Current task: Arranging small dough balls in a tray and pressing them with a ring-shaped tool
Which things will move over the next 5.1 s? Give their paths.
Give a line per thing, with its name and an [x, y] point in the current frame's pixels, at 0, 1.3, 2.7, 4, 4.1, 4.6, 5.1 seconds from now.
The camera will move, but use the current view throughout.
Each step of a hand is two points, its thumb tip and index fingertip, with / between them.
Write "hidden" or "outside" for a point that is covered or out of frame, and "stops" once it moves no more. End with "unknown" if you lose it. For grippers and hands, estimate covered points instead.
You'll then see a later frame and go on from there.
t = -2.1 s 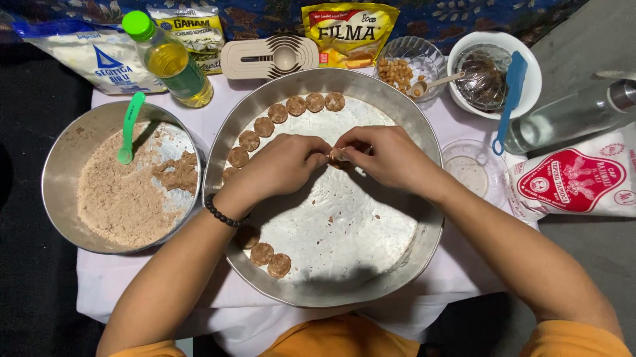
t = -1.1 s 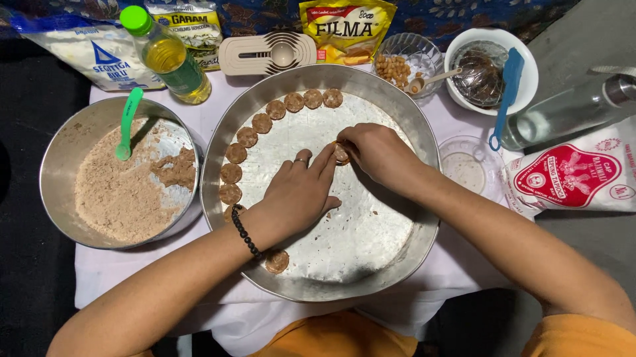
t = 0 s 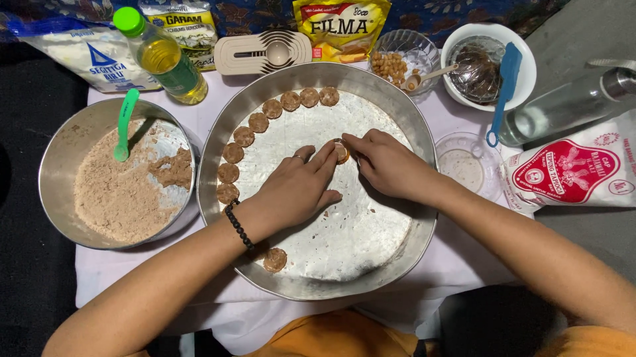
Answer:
left hand: [341, 195]/[336, 152] [290, 158]/[302, 137] [164, 161]/[162, 160] [288, 157]/[286, 127] [304, 157]/[300, 124] [274, 168]/[280, 159] [182, 133]/[175, 128]
right hand: [362, 160]/[343, 140] [353, 151]/[338, 135] [337, 168]/[325, 161] [303, 169]/[287, 143] [305, 162]/[295, 145] [356, 146]/[350, 137] [363, 149]/[361, 143]

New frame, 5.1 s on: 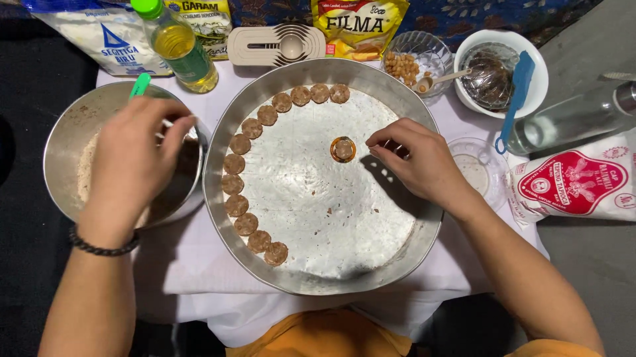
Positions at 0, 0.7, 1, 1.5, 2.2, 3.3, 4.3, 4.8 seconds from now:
left hand: [192, 122]/[185, 116] [349, 163]/[348, 157] [340, 135]/[340, 133] [332, 140]/[335, 134] [341, 190]/[344, 144] [322, 156]/[329, 147] [338, 197]/[336, 151] [336, 186]/[335, 148]
right hand: [372, 149]/[371, 144] [352, 158]/[350, 154] [360, 132]/[359, 125] [359, 140]/[354, 132] [359, 148]/[355, 142] [349, 149]/[343, 141] [360, 174]/[345, 157] [367, 162]/[350, 146]

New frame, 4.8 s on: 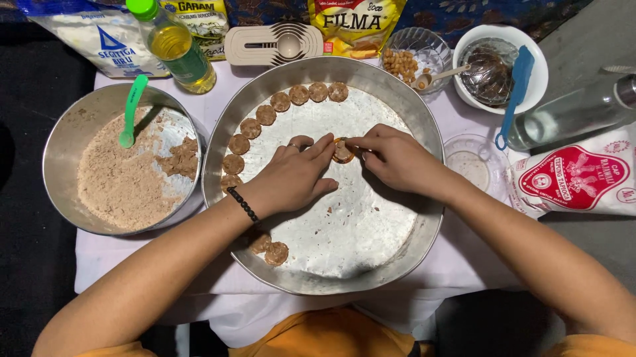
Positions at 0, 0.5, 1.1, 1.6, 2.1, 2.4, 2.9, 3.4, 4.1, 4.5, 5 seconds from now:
left hand: [335, 183]/[334, 145] [347, 201]/[341, 150] [343, 196]/[342, 149] [336, 192]/[333, 148] [340, 190]/[332, 146] [345, 198]/[340, 150] [344, 179]/[340, 139] [338, 166]/[336, 134] [342, 196]/[343, 149] [337, 187]/[336, 147] [330, 179]/[328, 148]
right hand: [366, 158]/[349, 142] [367, 175]/[345, 146] [365, 175]/[344, 142] [364, 160]/[347, 136] [365, 164]/[344, 136] [370, 171]/[349, 143] [368, 177]/[351, 150] [375, 170]/[354, 138] [372, 171]/[349, 144] [368, 175]/[346, 145] [357, 164]/[339, 148]

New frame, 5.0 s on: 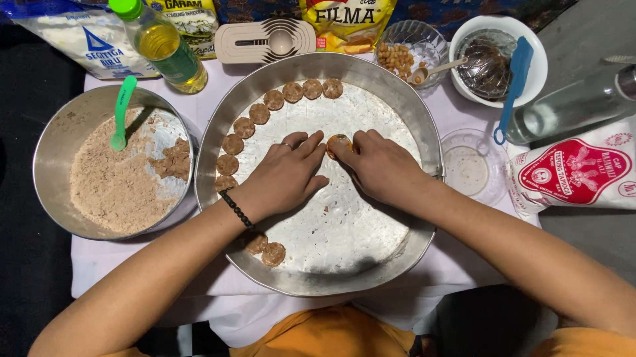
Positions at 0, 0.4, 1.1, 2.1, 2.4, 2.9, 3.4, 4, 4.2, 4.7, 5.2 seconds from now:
left hand: [326, 179]/[324, 147] [331, 191]/[333, 149] [339, 198]/[337, 148] [349, 189]/[341, 141] [348, 195]/[341, 146] [349, 190]/[346, 142] [343, 195]/[342, 147] [333, 186]/[334, 147] [334, 189]/[334, 148] [338, 195]/[335, 150] [333, 187]/[332, 148]
right hand: [353, 164]/[335, 148] [355, 160]/[337, 137] [369, 170]/[344, 145] [371, 154]/[347, 144] [371, 157]/[347, 147] [376, 157]/[345, 142] [370, 162]/[347, 150] [375, 172]/[347, 148] [372, 173]/[347, 148] stops

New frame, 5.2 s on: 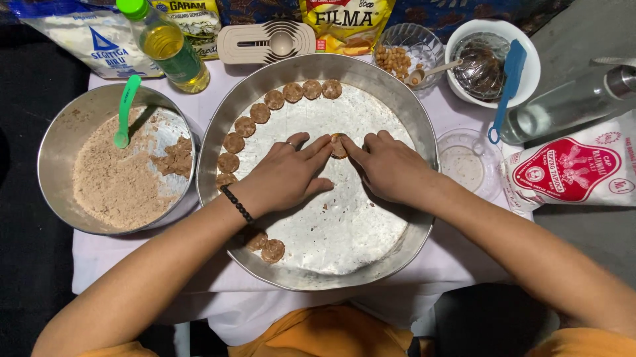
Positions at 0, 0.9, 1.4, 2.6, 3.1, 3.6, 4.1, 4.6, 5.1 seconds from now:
left hand: [331, 184]/[331, 146] [335, 195]/[333, 151] [337, 197]/[333, 151] [346, 189]/[342, 142] [351, 186]/[345, 140] [347, 182]/[346, 137] [347, 190]/[345, 145] [342, 192]/[340, 145] [338, 192]/[337, 145]
right hand: [366, 168]/[344, 143] [355, 161]/[335, 140] [359, 156]/[337, 138] [369, 157]/[344, 149] [371, 156]/[346, 146] [373, 158]/[345, 149] [368, 162]/[344, 150] [369, 163]/[343, 150] [374, 160]/[342, 139]

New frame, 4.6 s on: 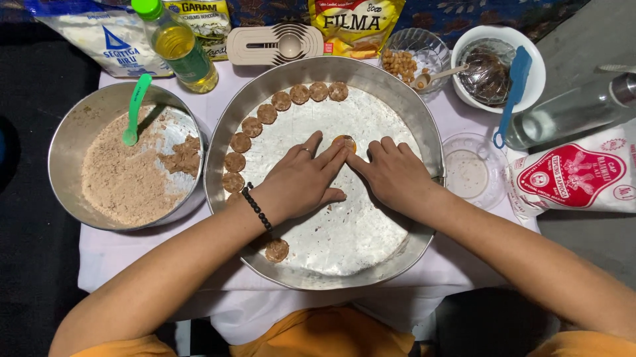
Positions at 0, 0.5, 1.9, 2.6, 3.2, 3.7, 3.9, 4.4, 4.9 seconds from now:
green plastic measuring spoon: [135, 108] [135, 108] [135, 108] [138, 131] [123, 148] [258, 109] [350, 124] [361, 144] [360, 145]
left hand: [346, 195]/[345, 149] [343, 195]/[342, 149] [197, 130]/[198, 90] [46, 154]/[36, 132] [19, 162]/[9, 139] [124, 122]/[126, 95] [253, 130]/[261, 114] [322, 171]/[330, 155] [329, 162]/[344, 148]
right hand: [373, 167]/[348, 154] [378, 164]/[347, 143] [315, 150]/[276, 116] [148, 122]/[157, 122] [136, 139]/[151, 141] [288, 104]/[265, 97] [371, 122]/[360, 114] [376, 147]/[373, 142] [375, 149]/[372, 144]

